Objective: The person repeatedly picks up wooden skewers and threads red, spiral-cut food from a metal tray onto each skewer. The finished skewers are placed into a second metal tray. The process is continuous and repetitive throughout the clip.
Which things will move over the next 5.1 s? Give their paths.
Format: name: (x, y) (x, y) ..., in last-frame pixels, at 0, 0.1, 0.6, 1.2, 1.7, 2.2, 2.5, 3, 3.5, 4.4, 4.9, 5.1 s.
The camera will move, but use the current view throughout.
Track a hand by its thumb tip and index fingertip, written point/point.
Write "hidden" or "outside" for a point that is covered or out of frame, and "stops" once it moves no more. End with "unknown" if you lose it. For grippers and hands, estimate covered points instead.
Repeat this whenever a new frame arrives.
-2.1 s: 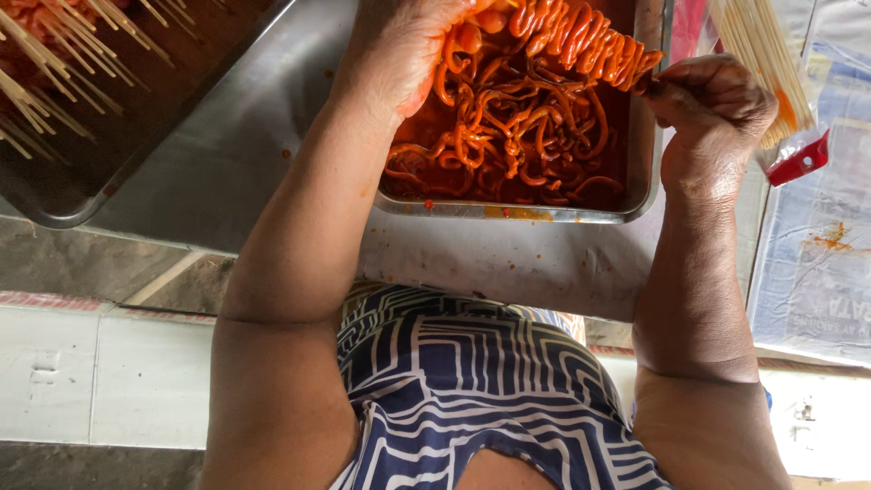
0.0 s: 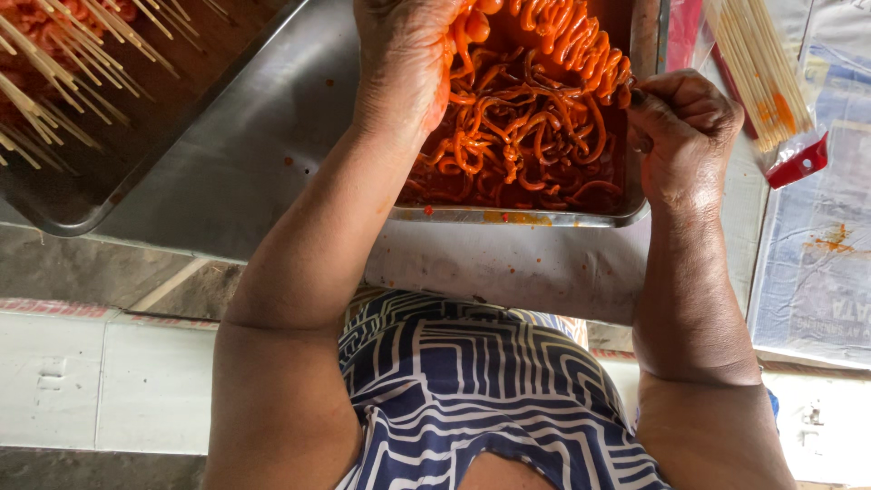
wooden skewer loaded with red food: (565, 34) (565, 35) (562, 38) (592, 25) (560, 34) (564, 34) (561, 37) (570, 32) (573, 23) (563, 42) (556, 43) (557, 30)
right hand: (633, 93)/(641, 96) (632, 93)/(642, 95) (631, 97)/(638, 98) (648, 92)/(654, 91) (642, 98)/(658, 94) (635, 97)/(656, 95) (626, 102)/(642, 99) (636, 90)/(637, 85) (660, 89)/(671, 87) (649, 105)/(660, 101) (636, 103)/(654, 104) (637, 98)/(653, 92)

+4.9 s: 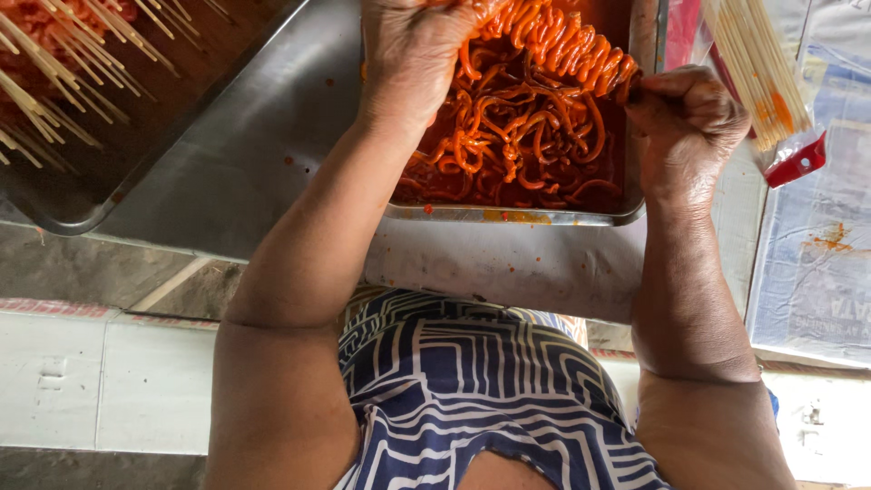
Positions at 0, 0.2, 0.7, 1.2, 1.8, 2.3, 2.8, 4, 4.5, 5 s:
wooden skewer loaded with red food: (555, 38) (556, 26) (556, 30) (566, 22) (566, 25) (558, 28) (558, 33) (561, 17) (546, 11) (560, 11)
right hand: (636, 99)/(654, 100) (637, 94)/(653, 88) (618, 104)/(627, 103) (637, 98)/(642, 90) (649, 89)/(660, 83) (641, 93)/(653, 85) (629, 97)/(642, 91) (641, 88)/(653, 80) (628, 90)/(636, 85) (633, 95)/(644, 89)

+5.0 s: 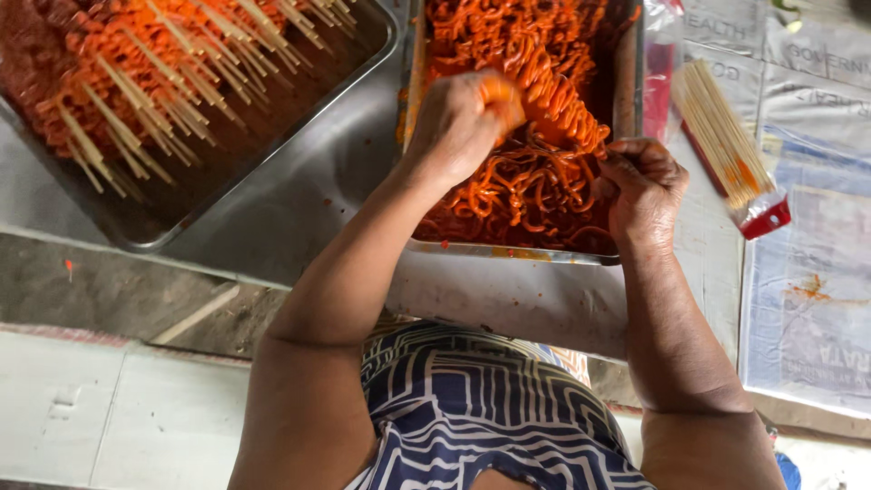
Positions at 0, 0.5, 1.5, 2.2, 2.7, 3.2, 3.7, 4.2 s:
wooden skewer loaded with red food: (544, 93) (539, 91) (529, 98) (510, 77) (529, 86) (527, 98) (559, 67) outside
left hand: (510, 111)/(509, 110) (496, 63)/(503, 43) (522, 97)/(512, 80) (569, 143)/(552, 152) (521, 94)/(508, 86) (499, 82)/(496, 59) (493, 95)/(479, 86) (513, 100)/(514, 94)
right hand: (607, 156)/(616, 152) (596, 161)/(598, 161) (598, 165)/(600, 161) (581, 169)/(585, 167) (596, 167)/(601, 172) (601, 173)/(608, 175) (614, 156)/(616, 157) outside

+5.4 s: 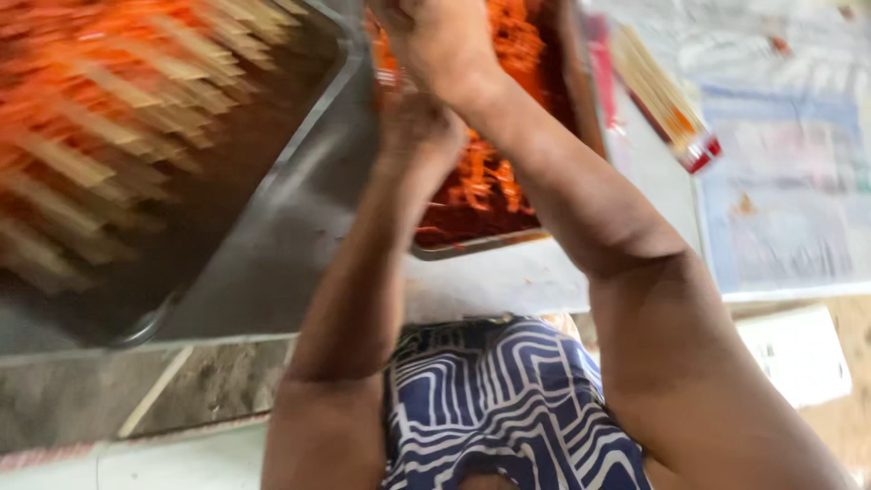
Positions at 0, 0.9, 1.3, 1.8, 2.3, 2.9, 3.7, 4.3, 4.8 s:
thin wooden skewer: hidden hidden hidden hidden (611, 172) (681, 204) (700, 134) (627, 91) (571, 67)
red sauce-coated food strand: hidden hidden hidden hidden hidden hidden (493, 125) (470, 128) (488, 99)
left hand: (457, 103)/(439, 85) (452, 119)/(452, 97) (453, 117)/(461, 94) (474, 108)/(478, 84) (475, 104)/(468, 91) (567, 181)/(566, 168) (499, 105)/(505, 95) (463, 139)/(464, 143) (486, 78)/(490, 66)
right hand: outside/(392, 7) (622, 165)/(626, 170) (623, 154)/(622, 145) (612, 171)/(620, 182) (645, 218)/(639, 216) (691, 261)/(688, 254) (690, 189)/(689, 183) (624, 107)/(628, 110) (591, 136)/(592, 124)

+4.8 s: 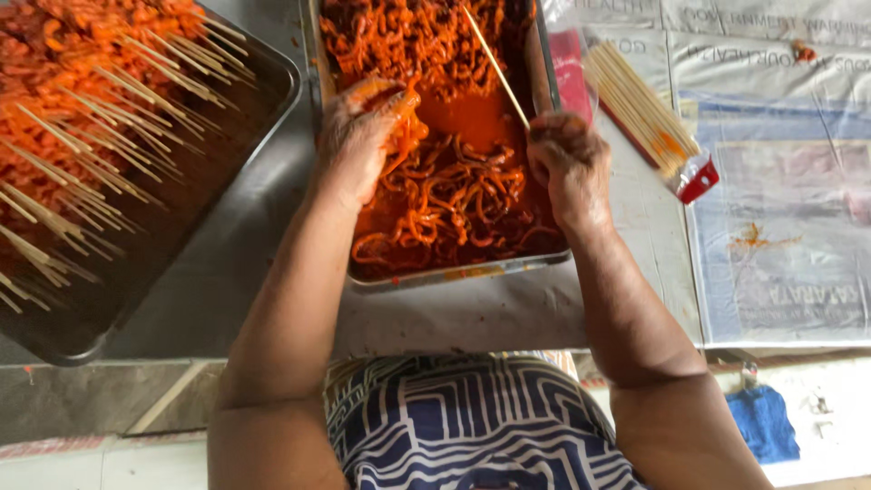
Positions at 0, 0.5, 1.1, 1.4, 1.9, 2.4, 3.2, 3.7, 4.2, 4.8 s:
thin wooden skewer: (498, 71) (471, 102) (442, 126) (443, 130) (441, 125) (445, 133) (439, 125) (453, 128) (459, 127) (452, 123)
red sauce-coated food strand: (406, 125) (371, 126) (368, 123) (374, 129) (416, 134) (389, 123) (408, 126) (396, 131) (396, 117) (415, 119)
left hand: (396, 104)/(401, 89) (371, 82)/(378, 75) (360, 76)/(380, 79) (374, 86)/(384, 93) (418, 117)/(432, 117) (380, 93)/(384, 91) (403, 108)/(406, 95) (389, 105)/(392, 95) (381, 97)/(380, 85) (406, 114)/(407, 99)
right hand: (536, 144)/(535, 130) (519, 161)/(515, 152) (503, 169)/(497, 165) (501, 171)/(495, 166) (494, 172)/(486, 170) (503, 164)/(503, 161) (491, 169)/(489, 167) (507, 164)/(513, 159) (515, 158)/(518, 154) (505, 157)/(510, 159)

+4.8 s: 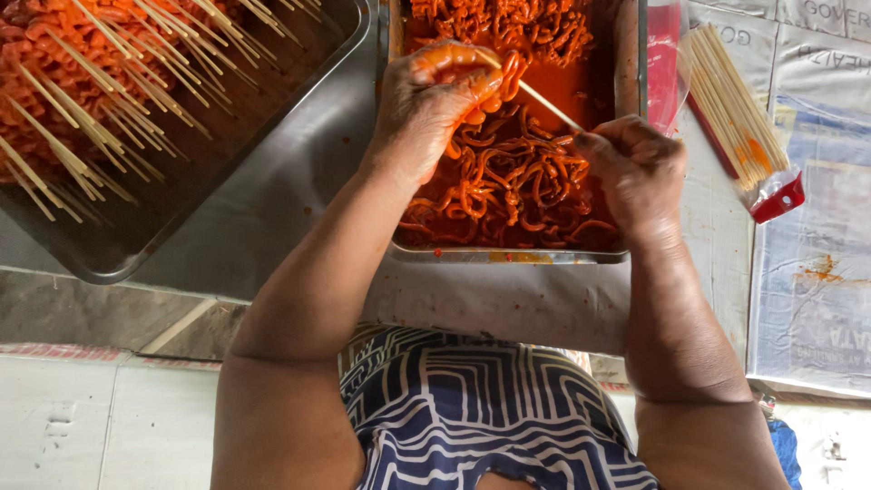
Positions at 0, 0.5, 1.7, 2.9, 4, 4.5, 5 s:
thin wooden skewer: (533, 94) (546, 91) (544, 88) (553, 78) (529, 93) (546, 82) (545, 98)
red sauce-coated food strand: (501, 84) (492, 81) (502, 75) (513, 54) (494, 71) (513, 56) (497, 77)
left hand: (493, 77)/(496, 60) (471, 51)/(479, 44) (483, 72)/(487, 59) (485, 67)/(492, 53) (468, 50)/(468, 36) (488, 66)/(491, 44) (469, 49)/(471, 38)
right hand: (585, 140)/(590, 143) (606, 132)/(614, 131) (600, 133)/(611, 131) (601, 131)/(594, 126) (584, 143)/(588, 137) (592, 135)/(591, 130) (604, 136)/(612, 129)

